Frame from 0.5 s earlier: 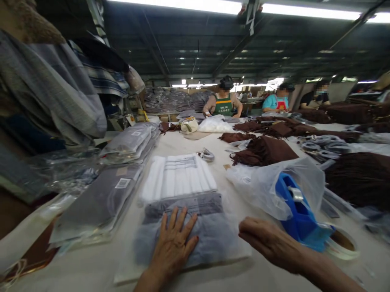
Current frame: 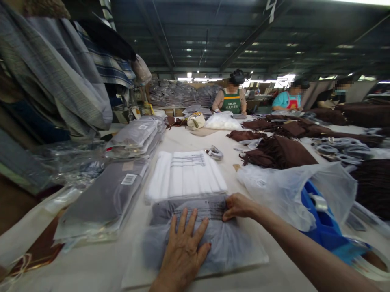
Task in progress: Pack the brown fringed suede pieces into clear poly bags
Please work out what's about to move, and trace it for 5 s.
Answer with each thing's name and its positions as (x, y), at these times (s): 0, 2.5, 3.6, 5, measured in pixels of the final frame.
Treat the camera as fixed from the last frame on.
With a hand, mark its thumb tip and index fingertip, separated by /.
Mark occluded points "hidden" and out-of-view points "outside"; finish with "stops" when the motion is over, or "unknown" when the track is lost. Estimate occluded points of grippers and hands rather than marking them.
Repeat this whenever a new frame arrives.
left hand: (204, 241)/(208, 219) (156, 239)/(159, 221) (155, 241)/(160, 222) unknown

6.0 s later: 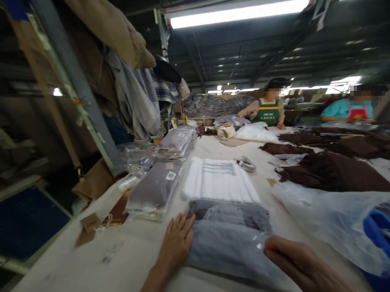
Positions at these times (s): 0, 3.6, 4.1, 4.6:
brown fringed suede pouch: (332, 172) (343, 173) (356, 148) (259, 206)

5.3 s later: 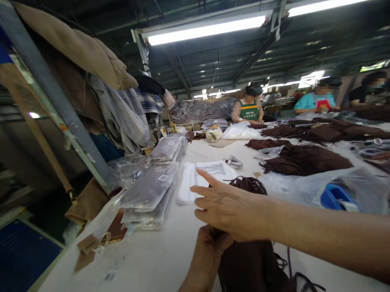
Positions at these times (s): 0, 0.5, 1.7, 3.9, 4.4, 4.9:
brown fringed suede pouch: (250, 251) (256, 250) (234, 216) hidden (237, 239) (228, 250)
left hand: (237, 232)/(234, 227) outside/(233, 289) (181, 208)/(183, 205) unknown
right hand: (221, 225)/(201, 230) (267, 205)/(260, 200) (272, 189)/(275, 187) unknown

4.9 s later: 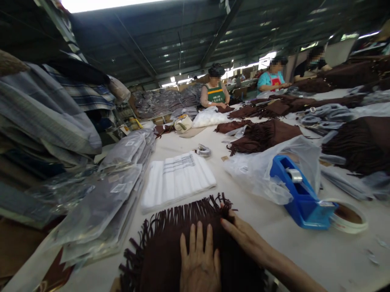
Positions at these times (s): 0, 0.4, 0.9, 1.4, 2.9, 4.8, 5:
brown fringed suede pouch: (192, 251) (187, 259) (187, 259) (187, 259) (182, 260) (187, 217) (186, 207)
left hand: (208, 248)/(210, 227) (197, 245)/(195, 225) (109, 290)/(115, 276) outside (107, 285)/(142, 257) (159, 225)/(168, 223) (166, 212)/(180, 213)
right hand: (218, 227)/(214, 213) (204, 247)/(193, 228) (203, 255)/(192, 251) (206, 253)/(194, 253) (205, 254)/(194, 250) (216, 204)/(211, 215) (206, 198)/(200, 211)

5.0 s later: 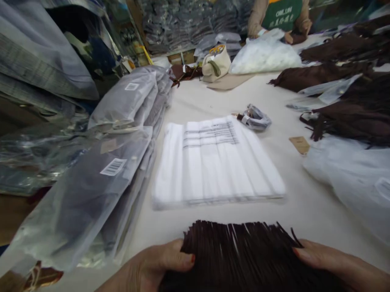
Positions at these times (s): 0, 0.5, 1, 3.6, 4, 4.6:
brown fringed suede pouch: (244, 268) outside outside outside stops
small clear plastic packet: hidden hidden hidden outside outside (234, 270)
left hand: (196, 266)/(220, 256) outside outside unknown

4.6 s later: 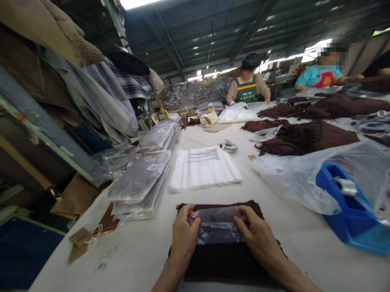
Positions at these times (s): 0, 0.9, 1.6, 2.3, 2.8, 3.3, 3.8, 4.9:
small clear plastic packet: (218, 225) (216, 228) (221, 231) (228, 234) stops
left hand: (198, 219)/(196, 209) (217, 234)/(222, 214) (211, 237)/(218, 214) (222, 232)/(231, 220) (199, 190)/(201, 179) (204, 182)/(202, 175) (196, 172)/(196, 177) (177, 191)/(174, 187)
right hand: (236, 217)/(235, 213) (225, 232)/(216, 212) (220, 239)/(223, 213) (220, 184)/(213, 178) (212, 183)/(212, 176) (216, 173)/(213, 175) (217, 169)/(218, 171) (247, 184)/(253, 184)

